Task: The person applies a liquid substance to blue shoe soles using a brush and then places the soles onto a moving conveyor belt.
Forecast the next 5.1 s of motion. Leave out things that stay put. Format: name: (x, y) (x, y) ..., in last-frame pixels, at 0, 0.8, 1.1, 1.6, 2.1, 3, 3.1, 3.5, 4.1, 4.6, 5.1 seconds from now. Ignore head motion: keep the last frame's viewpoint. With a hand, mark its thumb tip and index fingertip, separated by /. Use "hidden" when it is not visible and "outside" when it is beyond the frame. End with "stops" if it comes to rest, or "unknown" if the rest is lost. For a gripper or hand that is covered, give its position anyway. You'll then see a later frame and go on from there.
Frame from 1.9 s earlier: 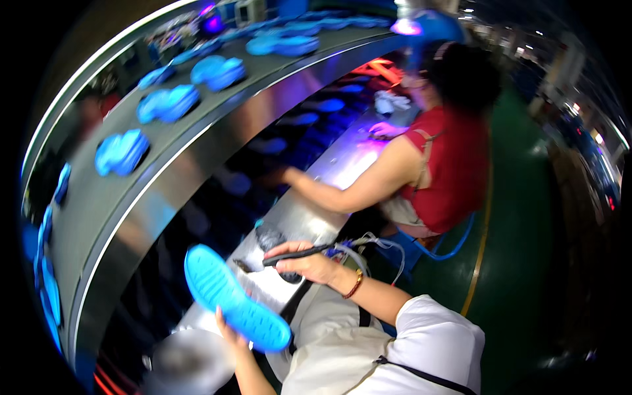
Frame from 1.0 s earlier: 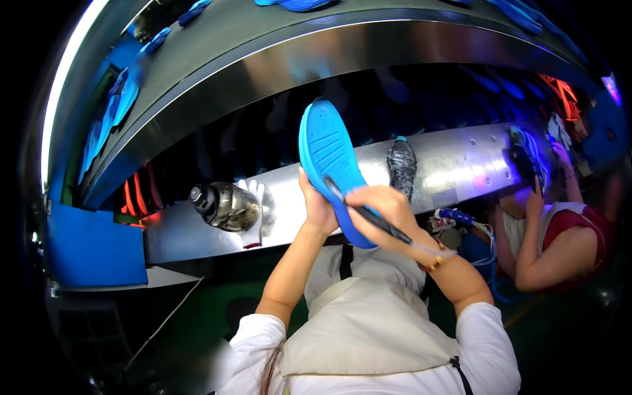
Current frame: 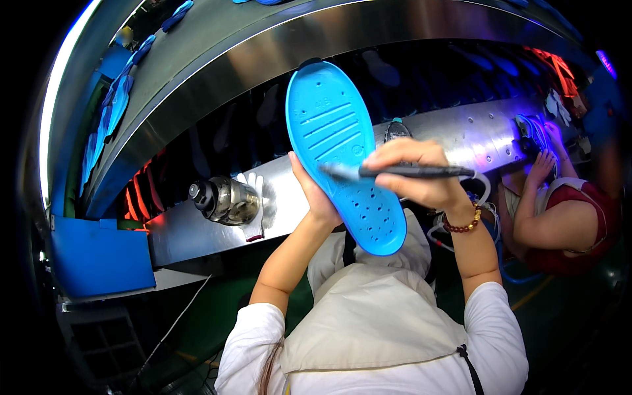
blue shoe sole: (343, 158) (272, 135) (280, 126) (379, 116) (381, 175) (335, 174) (332, 174) (349, 180) (332, 163) (320, 161) (313, 161)
black-handled glue brush with tube: (397, 171) (412, 203) (405, 183) (413, 197) (422, 215) (417, 191) (417, 196) (391, 161) (380, 210) (399, 176) (392, 224)
left hand: (287, 155)/(344, 131) (209, 161)/(272, 97) (214, 148)/(282, 88) (314, 154)/(354, 131) (350, 165)/(372, 173) (273, 164)/(306, 162) (266, 160)/(301, 158) (299, 150)/(353, 141) (276, 150)/(335, 122) (262, 154)/(315, 121) (257, 156)/(311, 123)
right hand: (380, 184)/(374, 167) (404, 221)/(395, 205) (404, 200)/(395, 183) (402, 217)/(390, 202) (414, 227)/(399, 220) (410, 203)/(399, 191) (411, 209)/(400, 196) (376, 171)/(371, 161) (368, 212)/(359, 202) (379, 189)/(371, 175) (374, 233)/(364, 221)

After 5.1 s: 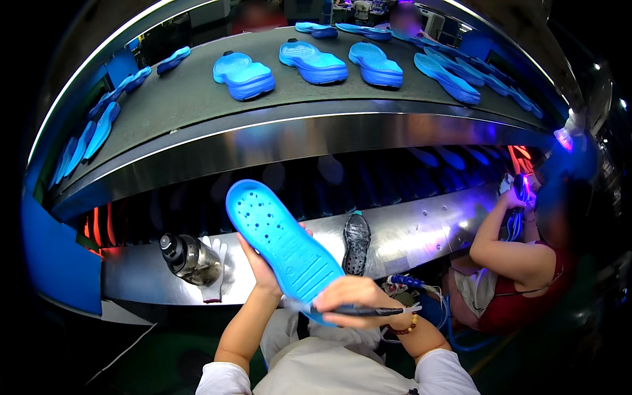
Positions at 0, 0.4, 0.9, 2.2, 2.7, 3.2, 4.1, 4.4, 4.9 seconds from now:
blue shoe sole: (284, 249) (282, 248) (278, 241) (273, 200) (311, 191) (317, 194) (357, 257) (355, 270) (335, 267)
black-handled glue brush with tube: (351, 310) (358, 313) (365, 277) (364, 272) (354, 281) (349, 299) (385, 297) (395, 288) (403, 280)
left hand: (236, 234)/(288, 215) (232, 231)/(280, 211) (226, 226)/(275, 204) (237, 232)/(279, 202) (258, 230)/(297, 212) (269, 219)/(304, 206) (327, 244)/(345, 249) (334, 258)/(343, 263) (313, 255)/(325, 258)
right hand: (334, 317)/(326, 307) (344, 319)/(337, 311) (348, 296)/(343, 285) (363, 273)/(354, 265) (344, 290)/(342, 277) (343, 301)/(339, 287) (369, 307)/(358, 305) (383, 304)/(372, 302) (392, 293)/(379, 280)

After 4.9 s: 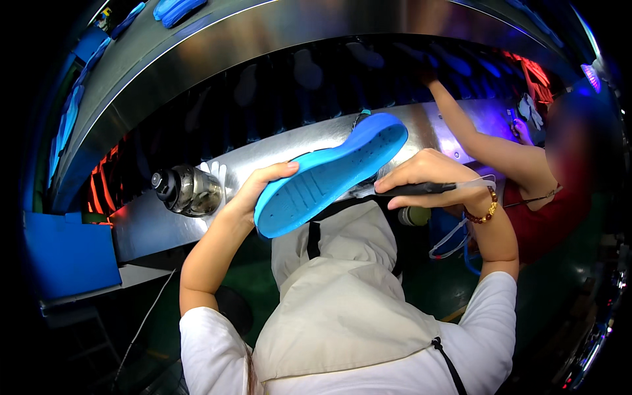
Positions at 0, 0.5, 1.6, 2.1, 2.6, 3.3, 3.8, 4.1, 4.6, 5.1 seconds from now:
blue shoe sole: (331, 176) (332, 157) (85, 87) (85, 87) (85, 87) hidden hidden hidden hidden hidden
blue shoe sole: (178, 9) (178, 9) (154, 10) (157, 29) (282, 171) (338, 176) (339, 183) (336, 187) (341, 185) (349, 173)
black-handled glue brush with tube: (407, 189) (395, 125) (407, 164) (399, 164) (403, 165) (373, 169) (375, 172) (373, 176) (374, 175) (385, 161)
left hand: (298, 162)/(316, 165) (296, 156)/(328, 156) (158, 7)/(158, 4) (133, 56)/(119, 57) (242, 190)/(279, 152) (289, 155)/(329, 147) (295, 157)/(332, 151) (299, 162)/(333, 158) (301, 159)/(337, 156) (301, 152)/(349, 150)
right hand: (395, 205)/(379, 189) (380, 126)/(376, 117) (415, 157)/(404, 152) (412, 160)/(402, 157) (393, 162)/(383, 150) (360, 175)/(350, 159) (361, 176)/(350, 164) (357, 179)/(347, 170) (359, 177)/(350, 164) (372, 167)/(361, 153)

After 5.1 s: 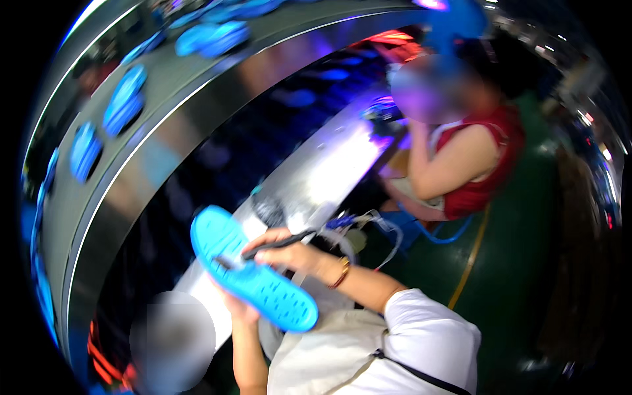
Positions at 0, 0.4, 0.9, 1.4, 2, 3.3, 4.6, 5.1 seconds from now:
blue shoe sole: (253, 270) (252, 273) (224, 270) (237, 275) (196, 273) (232, 253) (222, 291) (251, 285)
black-handled glue brush with tube: (269, 247) (261, 228) (262, 293) (252, 282) (266, 289) (272, 291) (273, 258) (268, 264)
left hand: (208, 274)/(243, 250) (209, 274)/(257, 247) (192, 280)/(221, 247) (191, 282)/(224, 247) (165, 300)/(194, 246) (193, 301)/(215, 267) (168, 326)/(193, 299) (199, 278)/(235, 251)
right hand: (260, 259)/(247, 252) (256, 231)/(244, 223) (258, 295)/(245, 289) (245, 293)/(227, 289) (268, 302)/(250, 298) (283, 308)/(264, 304) (280, 272)/(265, 268) (261, 274)/(252, 270)

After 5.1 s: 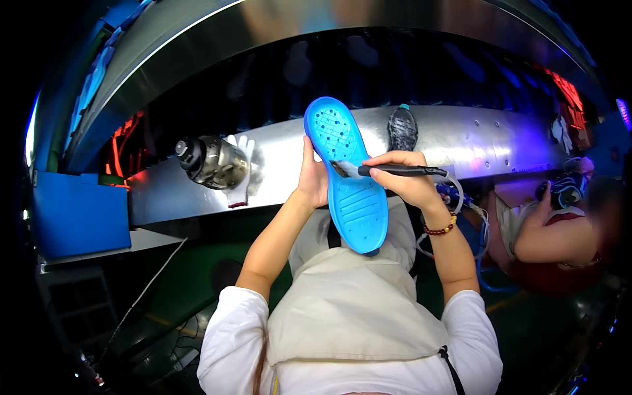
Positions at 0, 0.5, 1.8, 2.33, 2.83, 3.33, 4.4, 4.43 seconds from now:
blue shoe sole: (346, 176) (323, 164) (339, 77) (359, 78) (389, 159) (367, 167) (112, 50) (112, 50)
black-handled glue brush with tube: (387, 170) (393, 215) (384, 217) (404, 199) (411, 228) (435, 194) (416, 155) (415, 153)
left hand: (300, 134)/(354, 136) (270, 131)/(327, 120) (279, 113)/(322, 90) (289, 102)/(336, 87) (350, 138)/(372, 149) (335, 152)/(347, 156) (107, 86)/(125, 49) (110, 74)/(133, 36)
right hand: (374, 174)/(367, 164) (372, 214)/(366, 207) (374, 218)/(370, 203) (391, 211)/(386, 197) (400, 239)/(387, 237) (428, 207)/(417, 197) (418, 154)/(420, 150) (417, 153)/(419, 149)

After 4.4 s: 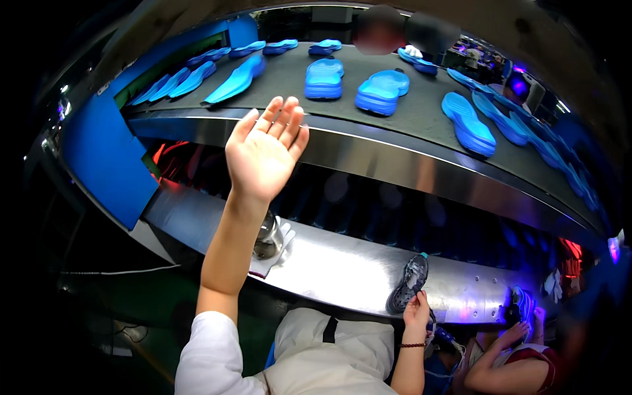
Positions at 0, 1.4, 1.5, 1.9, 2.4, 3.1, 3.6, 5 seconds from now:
blue shoe sole: (324, 78) (324, 78) (324, 78) (324, 78) (324, 78) (324, 78) (324, 78) (344, 78)
left hand: (252, 113)/(281, 98) (171, 300)/(99, 203) (175, 299)/(104, 201) (178, 287)/(116, 193) (188, 290)/(129, 211) (225, 260)/(178, 189) (255, 225)/(225, 159) (369, 114)/(360, 98)

